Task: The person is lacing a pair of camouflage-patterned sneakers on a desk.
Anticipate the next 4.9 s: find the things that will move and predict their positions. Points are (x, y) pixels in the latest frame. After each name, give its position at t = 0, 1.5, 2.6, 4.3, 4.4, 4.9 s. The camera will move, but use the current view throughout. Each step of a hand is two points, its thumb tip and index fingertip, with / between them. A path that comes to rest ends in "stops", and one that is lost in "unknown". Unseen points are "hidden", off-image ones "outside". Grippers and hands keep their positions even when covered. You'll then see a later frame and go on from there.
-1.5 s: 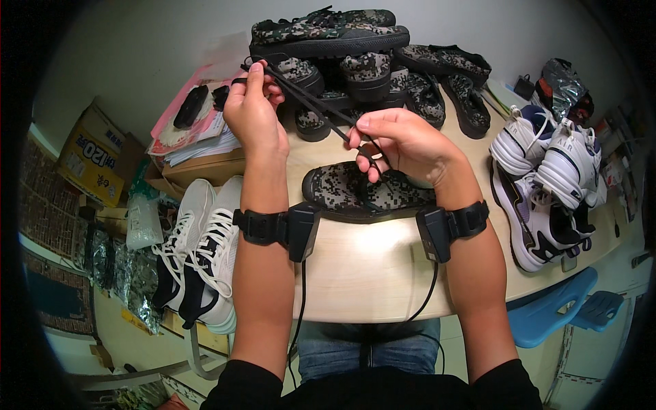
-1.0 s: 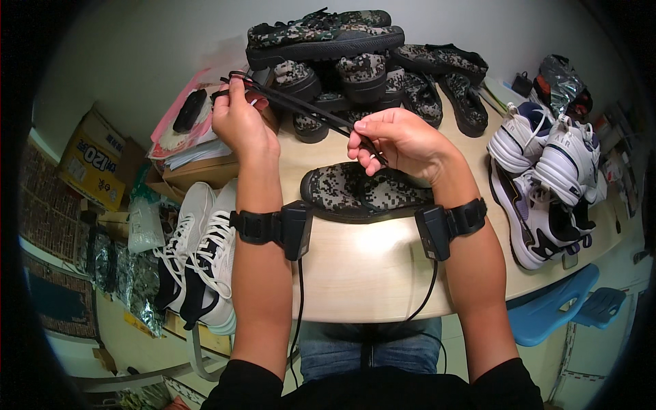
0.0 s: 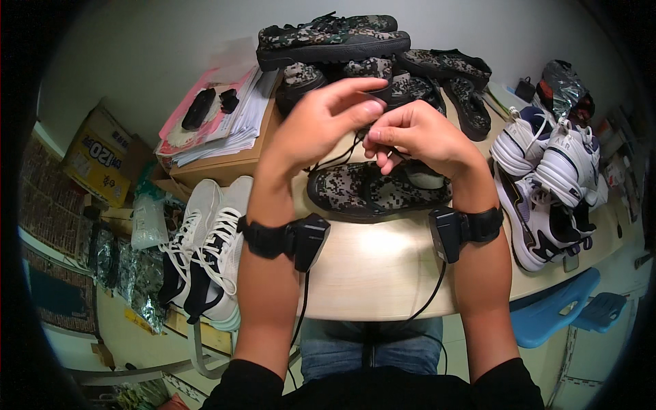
black shoelace: (356, 141) (385, 119) (375, 102) (388, 106) (388, 104) (369, 101)
left hand: (369, 104)/(371, 95) (378, 112)/(378, 122) (372, 92)/(373, 102) (384, 94)/(400, 108) (384, 96)/(398, 107) (349, 91)/(370, 89)
right hand: (373, 132)/(372, 147) (395, 108)/(392, 120) (385, 87)/(372, 94) (398, 84)/(397, 80) (398, 87)/(397, 83) (389, 98)/(387, 96)

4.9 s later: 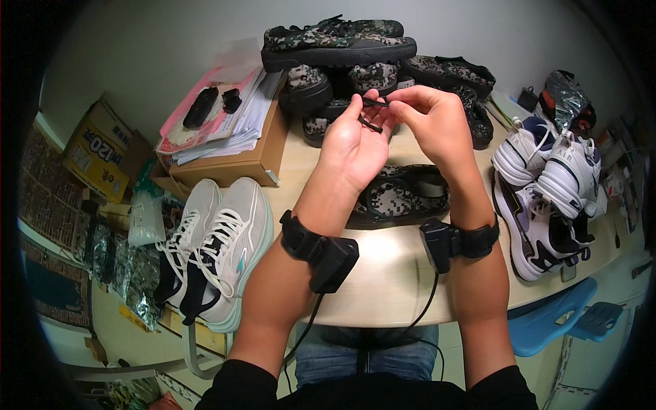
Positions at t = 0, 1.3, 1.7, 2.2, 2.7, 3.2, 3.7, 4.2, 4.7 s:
black shoelace: (372, 107) (369, 107) (364, 97) (342, 92) (390, 137) (374, 129) (395, 100) (414, 127) (422, 177)
left hand: (353, 95)/(374, 94) (346, 83)/(324, 110) (318, 75)/(317, 100) (290, 79)/(291, 95) (396, 119)/(401, 127) (366, 103)/(381, 108) (404, 122)/(407, 128) (400, 159)/(396, 150) (364, 178)/(374, 177)
right hand: (393, 104)/(391, 101) (374, 124)/(365, 126) (413, 107)/(405, 105) (398, 105)/(384, 104) (403, 106)/(405, 105) (391, 132)/(392, 122) (388, 110)/(390, 118) (434, 104)/(430, 108) (446, 177)/(443, 169)

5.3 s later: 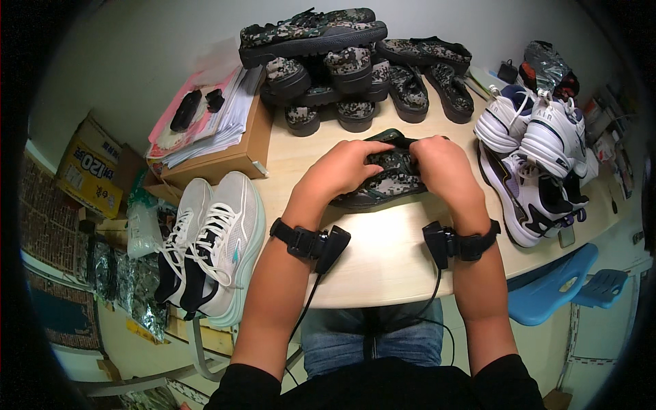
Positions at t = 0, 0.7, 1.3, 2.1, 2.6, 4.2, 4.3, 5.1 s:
camouflage sneaker: (383, 176) (386, 177) (386, 178) (383, 104) (464, 57) (442, 75) (442, 74) (447, 47)
left hand: (378, 170)/(387, 151) (376, 151)/(368, 146) (374, 169)/(378, 156) (308, 114)/(300, 95) (398, 52)/(386, 42) (390, 80)/(396, 87) (390, 80)/(397, 87) (407, 88)/(425, 93)
right hand: (427, 161)/(421, 158) (431, 148)/(432, 148) (417, 168)/(422, 168) (433, 128)/(452, 115) (437, 117)/(457, 106) (440, 93)/(437, 81) (441, 93)/(438, 81) (574, 230)/(582, 218)

